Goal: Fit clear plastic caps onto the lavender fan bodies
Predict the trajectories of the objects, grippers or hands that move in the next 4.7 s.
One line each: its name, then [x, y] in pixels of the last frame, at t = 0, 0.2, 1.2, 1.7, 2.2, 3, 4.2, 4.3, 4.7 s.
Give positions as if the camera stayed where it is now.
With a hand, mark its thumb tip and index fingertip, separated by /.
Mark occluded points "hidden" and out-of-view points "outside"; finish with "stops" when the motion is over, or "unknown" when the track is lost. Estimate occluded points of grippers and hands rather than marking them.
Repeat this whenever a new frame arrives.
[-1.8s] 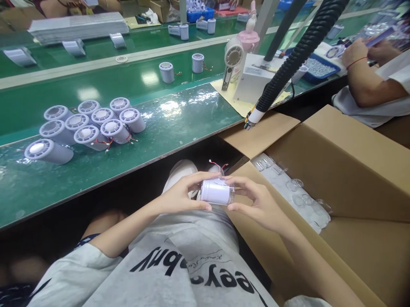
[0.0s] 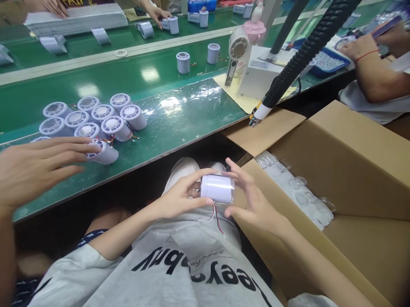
lavender fan body: [217, 188] [218, 190] [200, 99] [190, 47] stops
clear plastic cap: [225, 189] [225, 191] [197, 99] [185, 58] stops
lavender fan body: [133, 116] [133, 116] [133, 116] [138, 125] [186, 136] [203, 179] [211, 179] [215, 182] [220, 181]
clear plastic cap: hidden hidden hidden hidden [251, 173] [222, 173] [224, 181] [226, 183] [231, 180]
right hand: [228, 206]/[225, 174] [227, 207]/[223, 182] [262, 144]/[259, 139] unknown

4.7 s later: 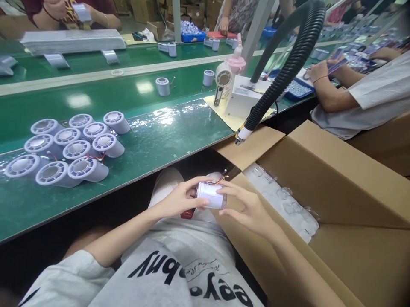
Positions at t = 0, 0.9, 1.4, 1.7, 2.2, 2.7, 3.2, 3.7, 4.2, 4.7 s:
lavender fan body: [211, 195] [212, 192] [235, 155] [229, 157] [221, 188] [217, 190] [216, 192] [214, 189] [217, 196] [220, 197]
clear plastic cap: [219, 197] [220, 196] [240, 158] [236, 161] [229, 191] [226, 193] [225, 195] [221, 191] [224, 198] [228, 201]
left hand: [209, 203]/[214, 180] [208, 212]/[215, 175] [233, 151]/[234, 145] [226, 161]/[226, 146] [213, 207]/[224, 174] [210, 212]/[224, 176] [209, 213]/[223, 179] [211, 201]/[218, 174] [210, 214]/[219, 178] [215, 221]/[224, 180]
right hand: [220, 209]/[216, 193] [222, 205]/[220, 186] [234, 164]/[239, 157] [229, 170]/[234, 159] [229, 204]/[229, 182] [230, 192]/[225, 183] [230, 178]/[218, 194] [224, 208]/[220, 183] [223, 209]/[218, 187] [227, 209]/[230, 190]

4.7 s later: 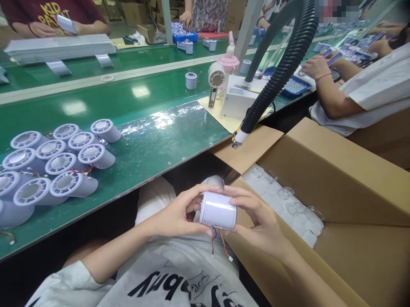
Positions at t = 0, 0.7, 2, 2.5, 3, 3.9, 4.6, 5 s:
lavender fan body: [218, 211] [223, 215] [161, 87] stops
clear plastic cap: [227, 213] [231, 217] [164, 89] stops
lavender fan body: [105, 130] [105, 130] [105, 130] [93, 113] [130, 142] [198, 198] [204, 205] [205, 209]
clear plastic cap: hidden hidden hidden hidden [225, 198] [210, 199] [214, 206] [215, 210]
left hand: [214, 239]/[222, 191] [216, 240]/[229, 196] [120, 100]/[110, 102] [100, 110]/[107, 112] unknown
right hand: [227, 222]/[228, 203] [234, 221]/[236, 210] unknown

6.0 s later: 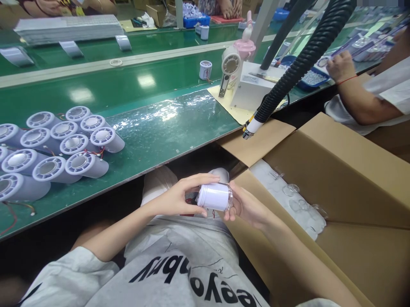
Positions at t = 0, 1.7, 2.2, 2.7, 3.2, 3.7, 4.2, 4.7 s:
lavender fan body: [214, 197] [214, 185] [197, 184] [203, 188] [210, 193] [214, 194] [211, 197] [212, 202]
clear plastic cap: hidden hidden hidden [305, 185] [226, 185] [222, 197] [221, 199] [222, 204]
left hand: [206, 218]/[220, 181] [218, 178]/[223, 181] [202, 175]/[205, 174] unknown
right hand: [226, 178]/[216, 196] outside [321, 192]/[319, 193] [310, 174]/[299, 181] [227, 196]/[220, 189] [228, 188]/[230, 195] [220, 214]/[219, 191] [223, 213]/[220, 191]

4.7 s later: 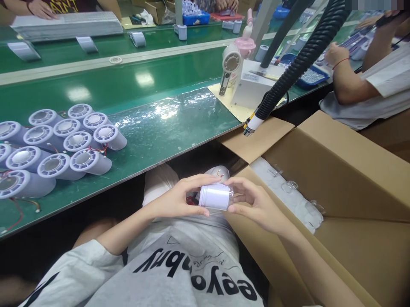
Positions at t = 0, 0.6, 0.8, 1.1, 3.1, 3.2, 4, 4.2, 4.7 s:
lavender fan body: [215, 196] [216, 199] [216, 200] [216, 199] hidden [139, 74] stops
clear plastic cap: [225, 198] [225, 200] [227, 202] [227, 201] hidden [141, 78] stops
lavender fan body: [110, 136] [110, 136] [110, 136] [110, 136] [110, 136] [110, 136] [141, 149] [141, 146] [182, 180]
clear plastic cap: hidden hidden hidden hidden hidden hidden [256, 176] [240, 187] [215, 173]
right hand: [226, 207]/[223, 186] [229, 188]/[223, 192] [230, 184]/[225, 196] [228, 180]/[215, 203] unknown

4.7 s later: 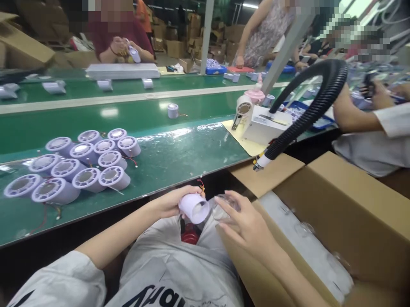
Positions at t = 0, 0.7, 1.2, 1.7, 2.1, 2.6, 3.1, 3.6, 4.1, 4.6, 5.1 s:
lavender fan body: [194, 207] [216, 219] [217, 218] [218, 223] [218, 221] [219, 226] [219, 228] [219, 230] stops
clear plastic cap: [225, 205] [227, 222] [228, 223] [226, 225] [227, 225] [229, 229] [229, 232] [229, 234] stops
left hand: [202, 189]/[204, 200] [217, 241]/[222, 209] [219, 233]/[222, 205] [217, 243]/[225, 211] [218, 236]/[222, 204] [215, 251]/[226, 209] [214, 253]/[227, 212] [213, 256]/[226, 214] [212, 258]/[227, 214] [214, 255]/[228, 216] [215, 256]/[226, 214]
right hand: [223, 221]/[214, 199] [231, 213]/[233, 228] [227, 239]/[225, 217] [234, 216]/[240, 233] [227, 239]/[225, 217] [227, 247]/[228, 217] [230, 238]/[228, 217] [233, 222]/[228, 229] [233, 211]/[218, 238] [233, 214]/[217, 239] [229, 252]/[226, 219]

